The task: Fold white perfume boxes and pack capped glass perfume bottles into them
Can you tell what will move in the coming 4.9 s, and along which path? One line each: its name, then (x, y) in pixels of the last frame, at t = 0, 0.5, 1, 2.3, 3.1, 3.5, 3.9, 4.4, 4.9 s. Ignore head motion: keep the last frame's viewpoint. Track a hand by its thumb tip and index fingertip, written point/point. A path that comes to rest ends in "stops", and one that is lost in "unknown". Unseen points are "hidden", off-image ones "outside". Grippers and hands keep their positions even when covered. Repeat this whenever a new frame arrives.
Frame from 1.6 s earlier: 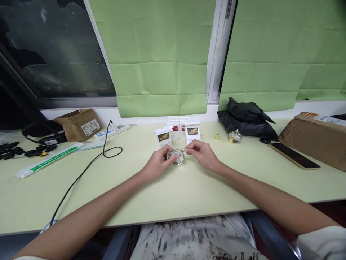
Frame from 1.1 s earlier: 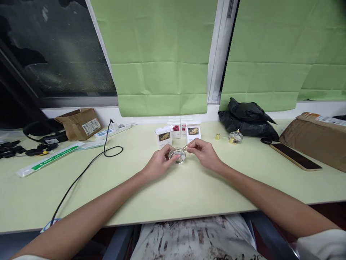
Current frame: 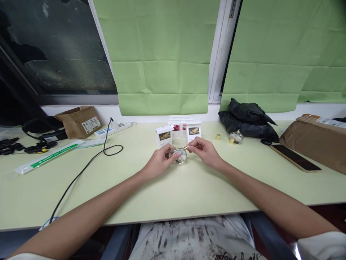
right hand: (189, 148)/(191, 149) (187, 148)/(189, 145) (187, 149)/(186, 149) (194, 145)/(192, 139) (218, 138)/(221, 132) (221, 144)/(219, 135) (216, 151)/(210, 140) (210, 153)/(205, 151) unknown

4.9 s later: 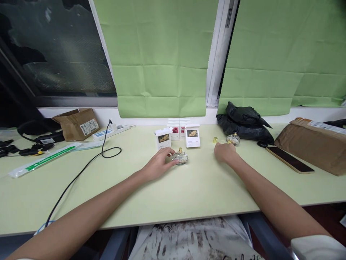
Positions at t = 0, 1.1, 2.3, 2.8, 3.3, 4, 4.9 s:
gold perfume cap: (215, 140) hidden (197, 146) (187, 143) (184, 145) (183, 151) (182, 152)

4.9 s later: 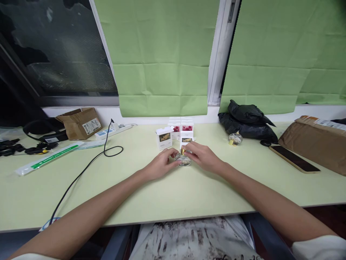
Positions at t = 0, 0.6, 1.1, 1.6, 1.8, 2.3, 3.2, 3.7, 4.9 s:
round glass perfume bottle: (183, 160) (182, 160) (182, 160) (182, 159) (182, 159) (182, 157) (186, 141) (189, 139) (184, 161)
gold perfume cap: (183, 151) (184, 151) (183, 151) (183, 150) (184, 150) (186, 148) (198, 137) (200, 134) (184, 152)
white perfume box with yellow picture: (165, 139) (165, 139) (164, 139) (169, 136) (171, 140) (170, 141) (184, 150) (184, 149) (166, 143)
left hand: (181, 161)/(179, 158) (174, 151)/(173, 149) (162, 140)/(157, 129) (160, 142)/(163, 138) (158, 144)/(166, 140) (156, 145)/(166, 142) (171, 152)/(178, 149) (172, 152)/(177, 148) (160, 142)/(160, 135)
right hand: (187, 154)/(184, 153) (185, 157)/(183, 144) (184, 161)/(182, 147) (184, 161)/(186, 156) (184, 160)/(186, 156) (187, 156)/(188, 153) (193, 143)/(193, 137) (194, 141)/(197, 136) (182, 161)/(179, 152)

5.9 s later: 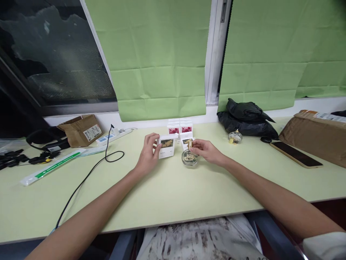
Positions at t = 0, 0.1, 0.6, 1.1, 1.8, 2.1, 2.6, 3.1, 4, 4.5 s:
round glass perfume bottle: (190, 158) (190, 158) (190, 159) (189, 160) (192, 149) (198, 134) (190, 141) (187, 144) (184, 148) (182, 150)
gold perfume cap: (190, 144) (190, 144) (190, 148) (189, 149) (196, 138) (208, 127) (201, 131) (198, 137) (189, 139) (187, 143)
white perfume box with yellow picture: (167, 147) (167, 147) (167, 147) (167, 148) (168, 147) (174, 153) (185, 155) (185, 155) (185, 164) (186, 164)
left hand: (161, 145)/(162, 137) (162, 145)/(162, 137) (162, 145)/(163, 137) (162, 146)/(163, 138) (162, 145)/(162, 137) (168, 151)/(172, 144) (174, 157)/(182, 152) (172, 156)/(179, 151) (187, 164)/(187, 155) (187, 165)/(188, 157)
right hand: (190, 149)/(189, 148) (190, 149)/(189, 148) (190, 154)/(187, 151) (191, 161)/(191, 156) (192, 149)/(190, 146) (200, 134)/(197, 132) (195, 143)/(192, 137) (192, 149)/(189, 142) (191, 148)/(186, 145) (190, 149)/(183, 149)

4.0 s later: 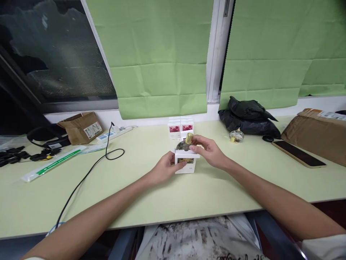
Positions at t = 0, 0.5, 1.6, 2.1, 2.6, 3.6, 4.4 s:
gold perfume cap: (189, 138) (187, 142) (185, 143) (184, 144) (184, 146) (184, 149) hidden
right hand: (191, 147)/(186, 143) (191, 148)/(183, 148) (190, 148)/(183, 142) (195, 148)/(187, 139) (196, 148)/(184, 142) (195, 151)/(185, 149) (191, 153)/(183, 152)

